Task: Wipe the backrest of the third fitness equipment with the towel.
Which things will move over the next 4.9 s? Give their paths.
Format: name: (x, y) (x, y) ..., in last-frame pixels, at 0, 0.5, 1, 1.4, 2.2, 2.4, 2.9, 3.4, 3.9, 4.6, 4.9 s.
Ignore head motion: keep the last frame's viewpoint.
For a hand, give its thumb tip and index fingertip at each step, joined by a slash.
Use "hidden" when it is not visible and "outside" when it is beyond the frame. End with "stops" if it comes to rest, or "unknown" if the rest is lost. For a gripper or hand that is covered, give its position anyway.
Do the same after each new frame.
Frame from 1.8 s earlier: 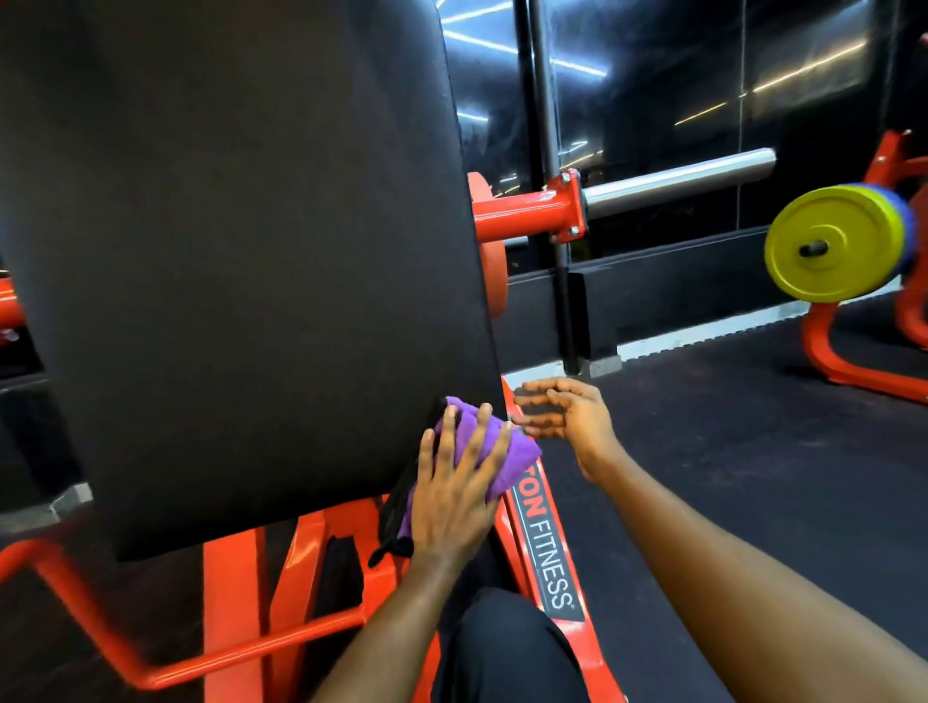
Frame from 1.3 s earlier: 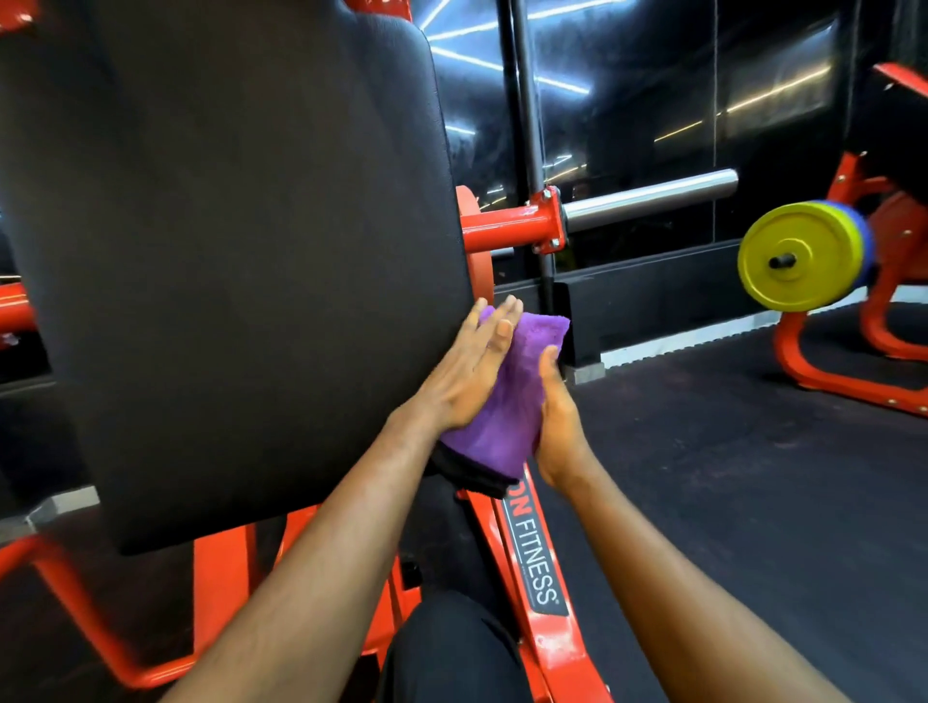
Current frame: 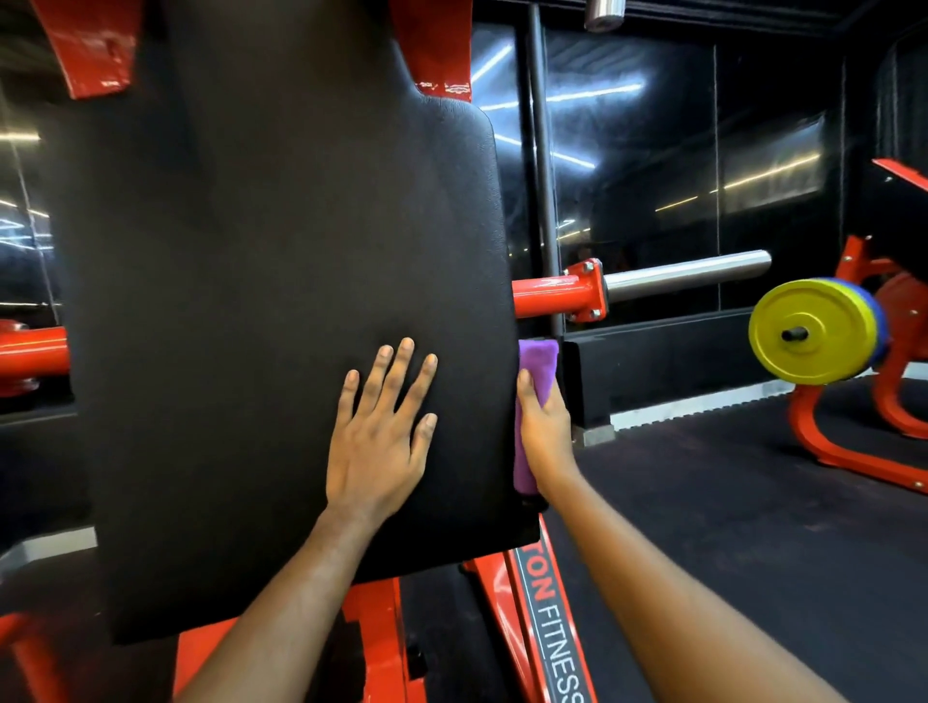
purple towel with black backing: (535, 413) (520, 337) (529, 372) (521, 297) (472, 117) (474, 114) (452, 101) (343, 257) (80, 256) outside (107, 70)
left hand: (424, 414)/(422, 355) (391, 304)/(389, 249) (392, 292)/(381, 233) (376, 268)/(380, 222) (335, 215)/(328, 157) (334, 216)/(328, 157) (337, 217)/(331, 158) (256, 222)/(234, 163) outside (46, 59)/(33, 18) (111, 83)/(113, 73)
right hand: (522, 380)/(519, 379) (522, 296)/(521, 300) (522, 352)/(526, 345) (512, 248)/(516, 264) (447, 135)/(439, 94) (424, 59)/(434, 65) (415, 95)/(411, 63) (311, 152)/(295, 165) (142, 187)/(133, 176) (238, 133)/(214, 84) (235, 131)/(213, 78)

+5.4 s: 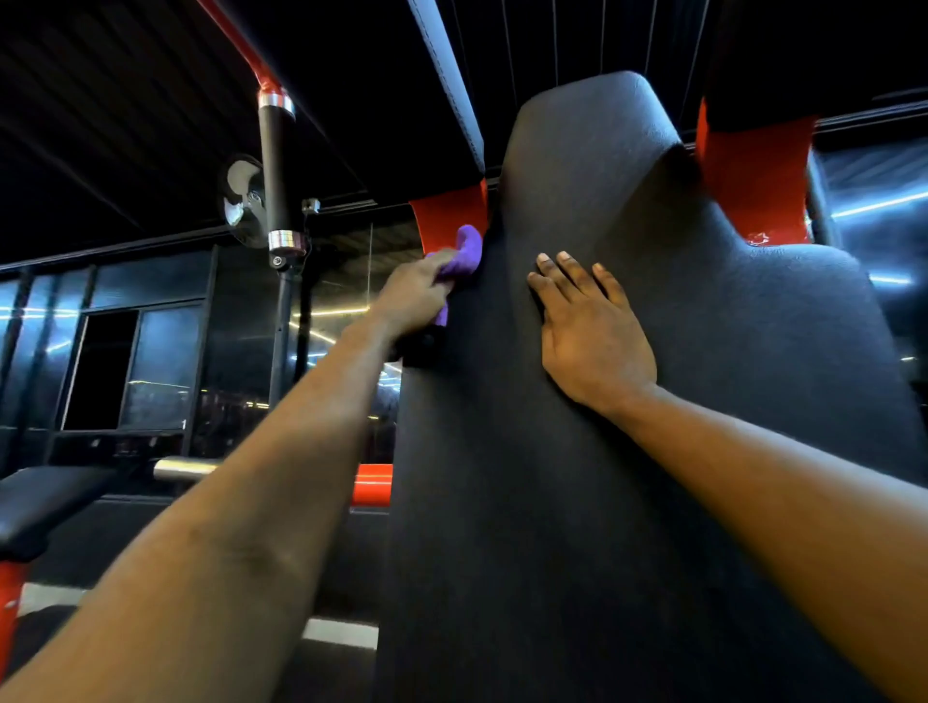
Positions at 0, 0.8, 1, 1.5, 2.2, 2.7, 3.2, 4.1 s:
purple towel with black backing: (452, 278) (397, 375) (390, 421) (391, 419) (389, 442) outside (365, 696) outside
left hand: (441, 294)/(461, 269) (394, 413)/(392, 361) (393, 436)/(385, 387) (397, 435)/(385, 392) (391, 462)/(379, 419) outside outside/(364, 673) outside
right hand: (550, 315)/(540, 270) (550, 322)/(542, 270) (551, 325)/(544, 271) (551, 324)/(544, 272) (489, 476)/(482, 413) (483, 526)/(476, 459) (488, 552)/(477, 483) outside

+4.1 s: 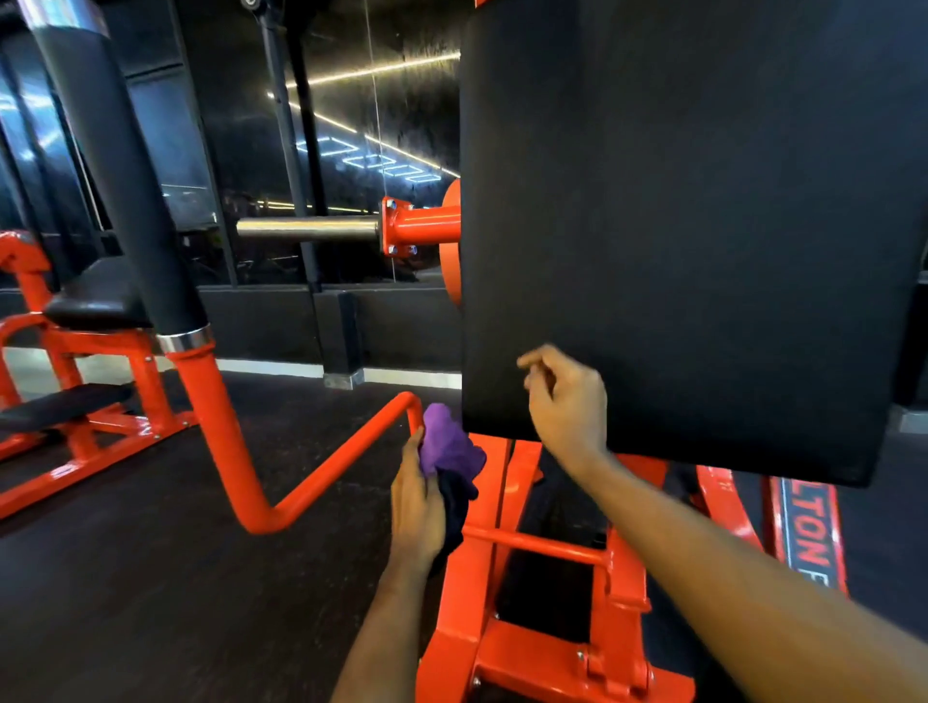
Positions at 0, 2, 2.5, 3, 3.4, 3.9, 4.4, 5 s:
purple towel with black backing: (451, 467) hidden hidden (581, 477) (741, 499) (851, 505) (891, 480) (838, 499)
left hand: (430, 473)/(424, 426) (480, 346)/(473, 335) (478, 346)/(470, 338) (503, 375)/(490, 325) (575, 401)/(588, 350) (601, 398)/(587, 354) stops

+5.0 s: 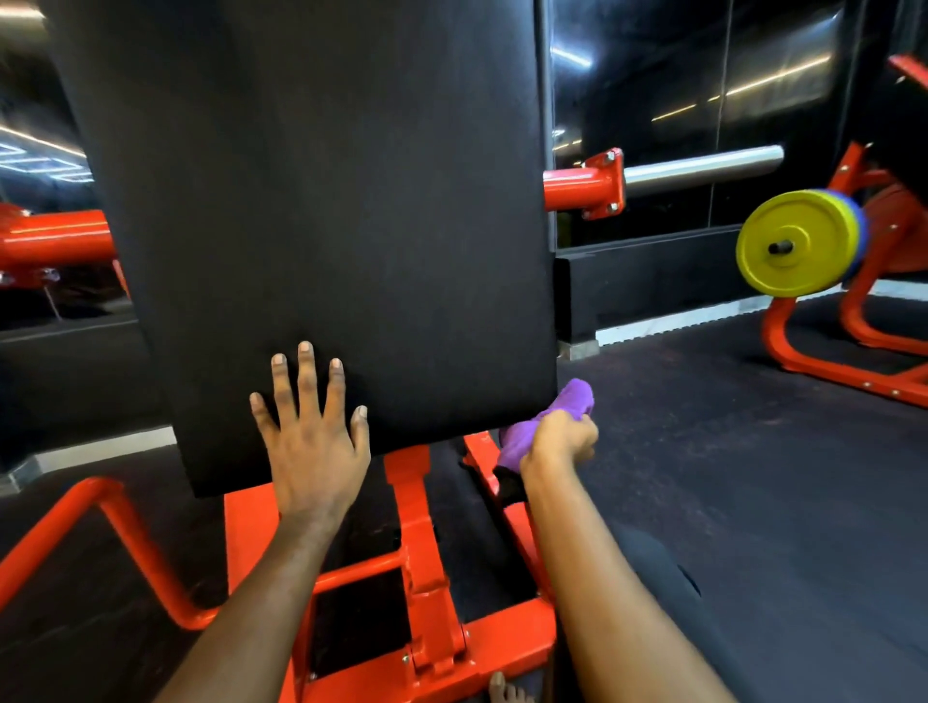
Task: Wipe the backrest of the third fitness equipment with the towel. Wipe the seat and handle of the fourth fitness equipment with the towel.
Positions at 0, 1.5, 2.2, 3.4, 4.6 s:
purple towel with black backing: (544, 428) (422, 34) outside (751, 385) outside
left hand: (353, 412)/(325, 367) (196, 272)/(179, 223) (197, 263)/(176, 226) (728, 310)/(699, 316) outside
right hand: (558, 424)/(555, 415) (369, 57)/outside (350, 32)/outside (774, 336)/(779, 324) outside

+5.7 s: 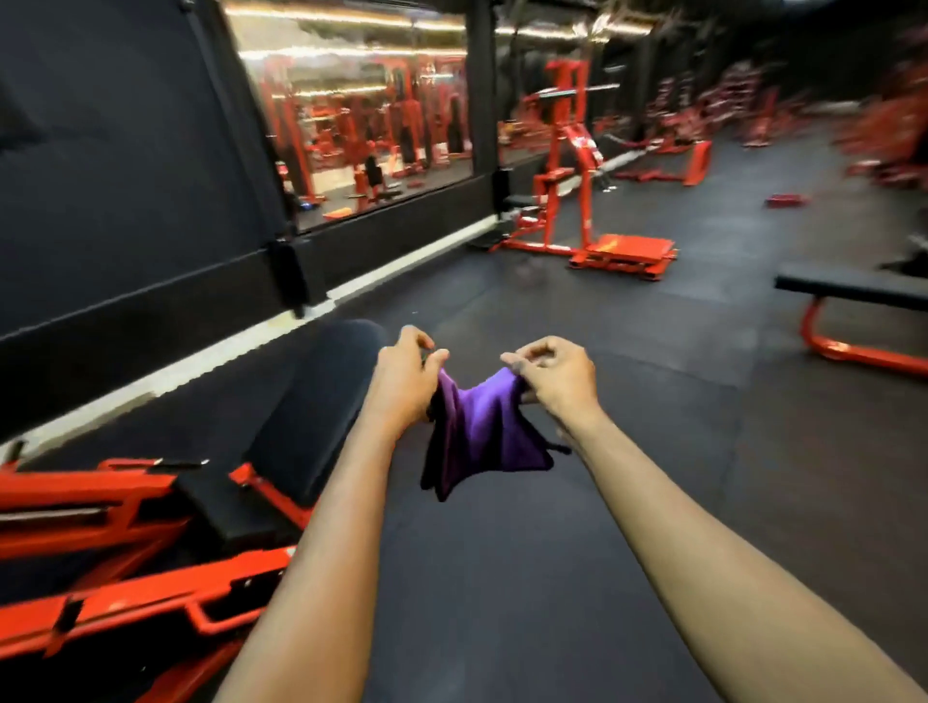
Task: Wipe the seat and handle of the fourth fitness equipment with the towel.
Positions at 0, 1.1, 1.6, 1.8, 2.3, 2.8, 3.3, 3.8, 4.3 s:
purple towel with black backing: (486, 431) outside outside outside outside hidden hidden hidden hidden
left hand: (450, 349)/(439, 351) outside outside outside unknown
right hand: (509, 359)/(522, 361) outside outside outside unknown

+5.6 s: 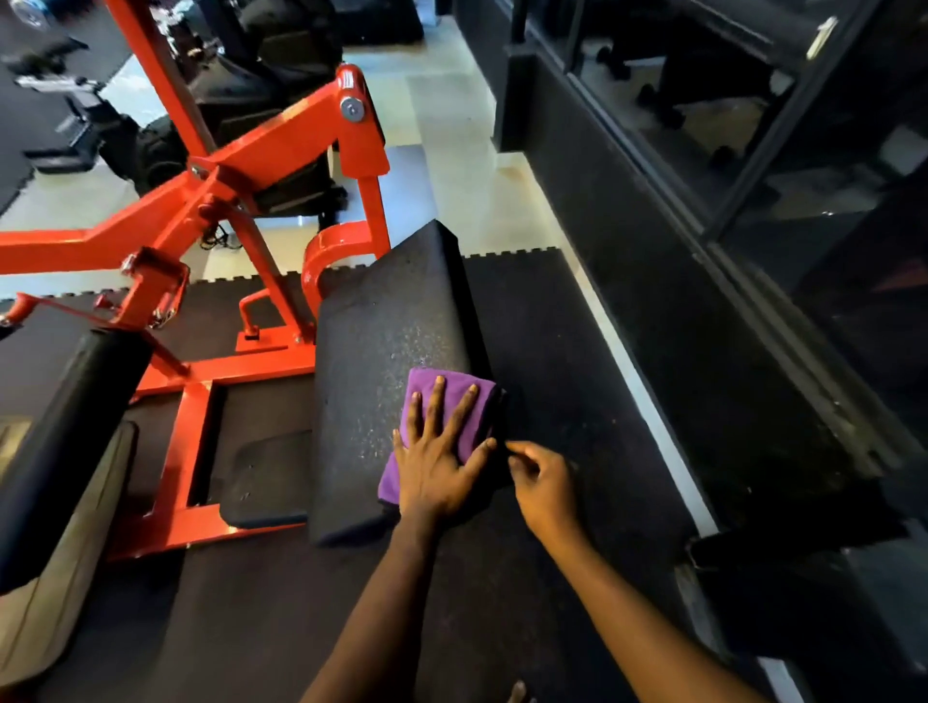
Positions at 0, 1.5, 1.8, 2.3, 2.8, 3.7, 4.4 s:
purple towel with black backing: (438, 432) (429, 375) (427, 402) (418, 339) (428, 310) (412, 325) (409, 264)
left hand: (491, 443)/(468, 391) (460, 357)/(455, 320) (455, 393)/(453, 352) (449, 325)/(445, 291) (460, 295)/(455, 265) (441, 322)/(440, 288) (437, 244)/(437, 222)
right hand: (513, 461)/(506, 446) (498, 439)/(495, 416) (495, 406)/(495, 386) (476, 389)/(483, 371) (477, 390)/(483, 369) (468, 344)/(475, 330) (449, 294)/(460, 285)

